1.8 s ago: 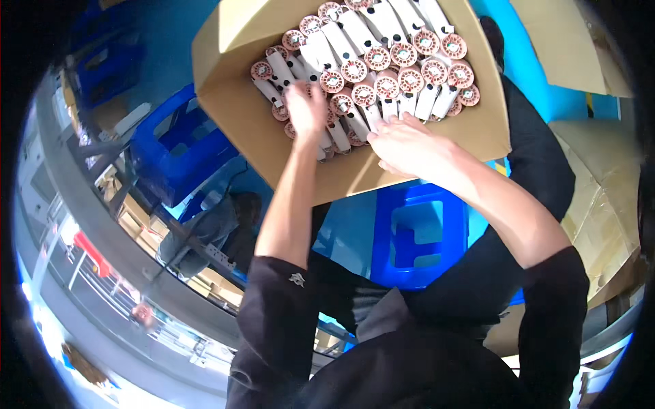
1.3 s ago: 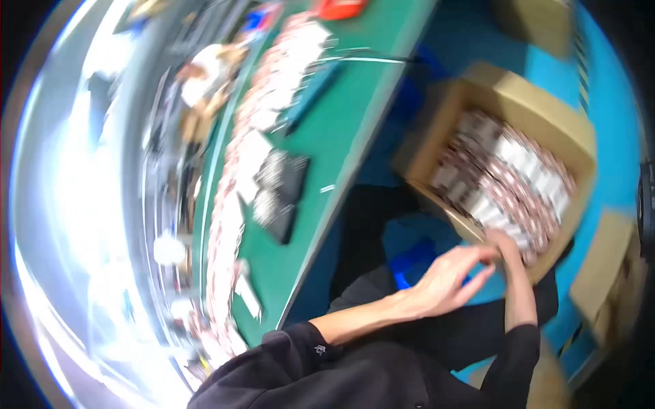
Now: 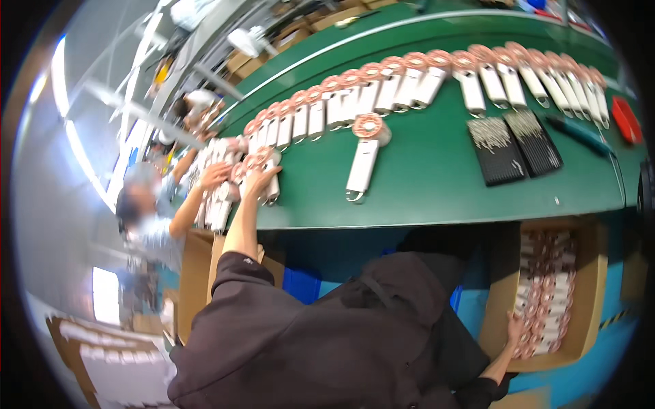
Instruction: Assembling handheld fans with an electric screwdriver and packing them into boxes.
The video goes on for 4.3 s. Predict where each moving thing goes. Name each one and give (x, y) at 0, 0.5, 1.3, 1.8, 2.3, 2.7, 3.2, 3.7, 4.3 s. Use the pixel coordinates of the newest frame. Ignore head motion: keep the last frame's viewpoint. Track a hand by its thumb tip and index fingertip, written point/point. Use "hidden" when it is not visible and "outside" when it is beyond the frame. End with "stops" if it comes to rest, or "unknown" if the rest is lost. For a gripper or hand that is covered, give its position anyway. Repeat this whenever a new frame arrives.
pair of pink and white handheld fans: (260, 171) (305, 52) (534, 279) (515, 274) (516, 281) (534, 308) hidden hidden hidden
pink and white handheld fan: hidden hidden hidden hidden hidden hidden (282, 180) (242, 183) (343, 140)
left hand: (281, 169)/(264, 163) (312, 78)/(293, 58) (533, 267)/(530, 282) (523, 268)/(519, 274) (511, 272)/(511, 281) (513, 311)/(519, 309) (430, 192)/(432, 179) (251, 193)/(237, 185) (350, 164)/(347, 150)
right hand: (509, 312)/(509, 309) (500, 303)/(502, 305) (553, 360)/(546, 359) (556, 353)/(551, 353) (558, 346)/(554, 346) (563, 331)/(563, 331) (500, 305)/(503, 301) (507, 305)/(508, 304) (507, 304)/(507, 302)

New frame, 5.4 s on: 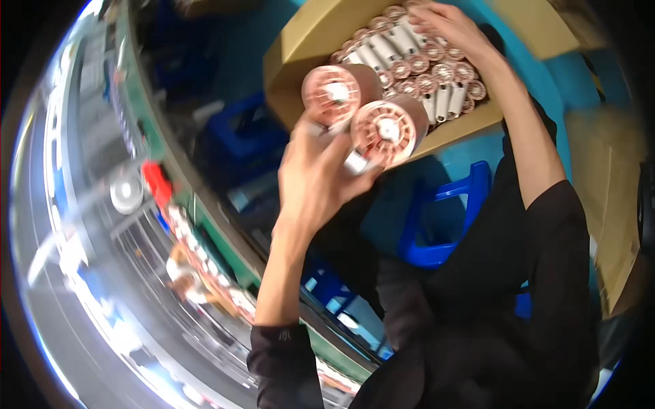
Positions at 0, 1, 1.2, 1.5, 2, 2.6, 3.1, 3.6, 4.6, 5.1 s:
pink and white handheld fan: (334, 104) (433, 100) (442, 95) hidden hidden hidden hidden hidden hidden hidden
pink and white handheld fan: (383, 137) (415, 114) (425, 97) hidden hidden hidden hidden hidden hidden hidden
pair of pink and white handheld fans: (348, 405) (348, 405) (348, 405) (348, 405) (348, 405) (371, 385) (373, 383) (334, 407) (433, 104) (454, 85)
left hand: (367, 177)/(346, 146) (424, 111)/(430, 107) (424, 131)/(427, 120) (446, 191)/(441, 179) (331, 369)/(329, 369) (371, 380)/(378, 385) (365, 376)/(373, 379) (333, 399)/(337, 398) (405, 122)/(414, 97) (457, 85)/(463, 84)
right hand: (419, 13)/(416, 17) outside/(418, 6) (397, 3)/(400, 13) (376, 85)/(378, 74) (423, 126)/(415, 113) (424, 111)/(426, 100) (430, 104)/(433, 97) (436, 113)/(428, 108) (469, 29)/(470, 29) (486, 32)/(486, 32)

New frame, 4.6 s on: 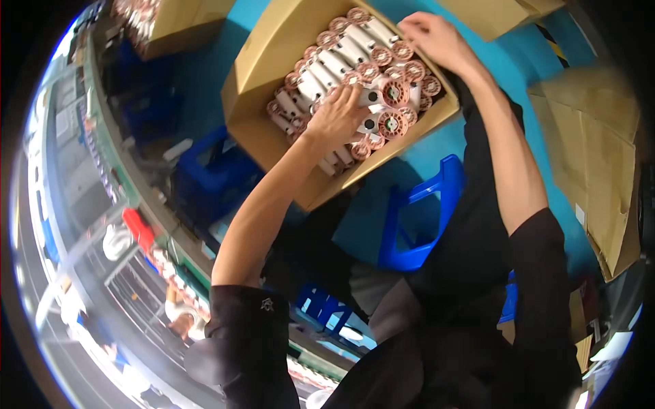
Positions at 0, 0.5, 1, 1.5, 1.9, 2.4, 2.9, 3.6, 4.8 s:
pair of pink and white handheld fans: (375, 110) (402, 85) (407, 78) (406, 80) (406, 82) (403, 84) (401, 74) hidden hidden
left hand: (360, 134)/(364, 107) (410, 86)/(417, 83) (415, 90)/(421, 78) (398, 91)/(407, 73) (406, 78)/(405, 61) (424, 69)/(421, 53) (394, 66)/(388, 49) (217, 376)/(201, 371) (360, 380)/(365, 383)
right hand: (405, 28)/(408, 27) (419, 25)/(421, 26) (401, 17)/(410, 28) (406, 18)/(415, 17) (397, 30)/(405, 43) (387, 25)/(396, 36) (373, 27)/(382, 32) (396, 146)/(376, 132) (396, 108)/(395, 98)

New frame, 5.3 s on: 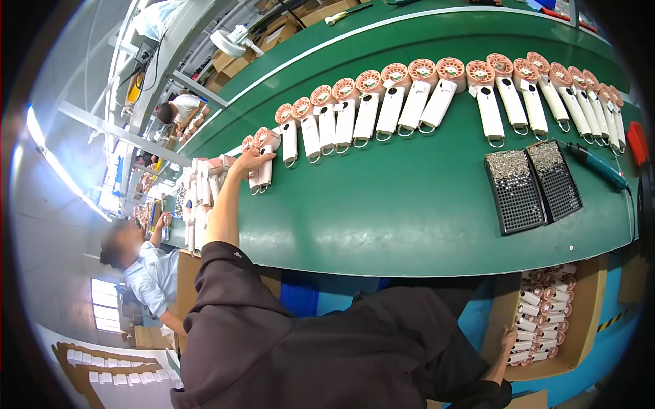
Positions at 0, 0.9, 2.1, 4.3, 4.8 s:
pair of pink and white handheld fans: (259, 161) (633, 198) (517, 253) hidden hidden
left hand: (273, 155)/(262, 161) (614, 216)/(636, 187) (520, 252)/(519, 256) unknown
right hand: (506, 324)/(508, 326) (505, 323)/(503, 326) outside/(493, 408) (470, 381)/(464, 384) (463, 383)/(459, 377)

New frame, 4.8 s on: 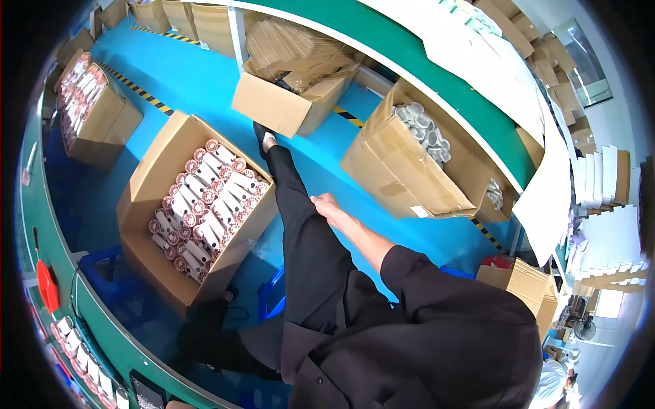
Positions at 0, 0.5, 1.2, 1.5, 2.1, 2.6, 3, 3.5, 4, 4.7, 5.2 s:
pair of pink and white handheld fans: hidden hidden outside outside outside hidden (146, 251) (195, 174) (210, 154) stops
right hand: (309, 195)/(310, 203) (291, 152)/(291, 152) (260, 170)/(261, 167) (260, 182)/(261, 178) (258, 199)/(263, 195) (249, 212)/(253, 210) (244, 216)/(246, 215) (232, 237)/(230, 238) (215, 226)/(208, 224) (226, 226)/(225, 228) (238, 242)/(233, 235)

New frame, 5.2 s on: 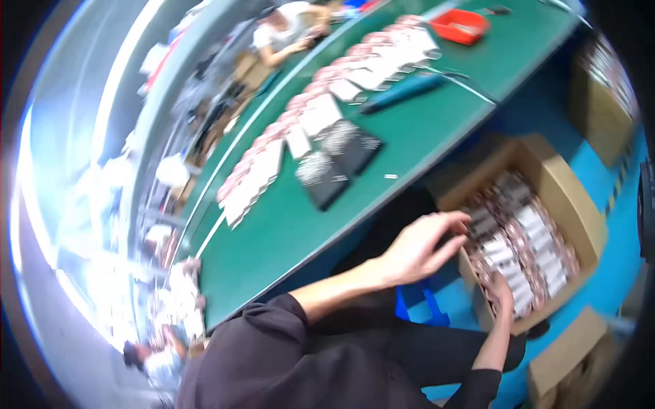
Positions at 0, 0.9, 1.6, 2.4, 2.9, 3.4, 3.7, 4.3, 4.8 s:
pair of pink and white handheld fans: hidden (238, 209) (551, 225) (550, 241) (557, 251) hidden hidden hidden hidden
pair of pink and white handheld fans: (251, 184) (251, 184) (251, 184) (251, 184) (251, 184) (251, 184) (253, 174) (251, 204) (250, 220)
left hand: (456, 241)/(460, 220) (244, 201)/(226, 200) (532, 247)/(529, 221) (548, 260)/(541, 240) (518, 276)/(514, 274) (319, 195)/(319, 185) (263, 178)/(252, 177) (258, 209)/(251, 205) (262, 228)/(251, 218)
right hand: (476, 278)/(484, 271) (484, 284)/(489, 283) (478, 280)/(488, 274) (506, 296)/(512, 294) (493, 292)/(497, 289) (486, 290)/(489, 285) (493, 283)/(495, 283) stops

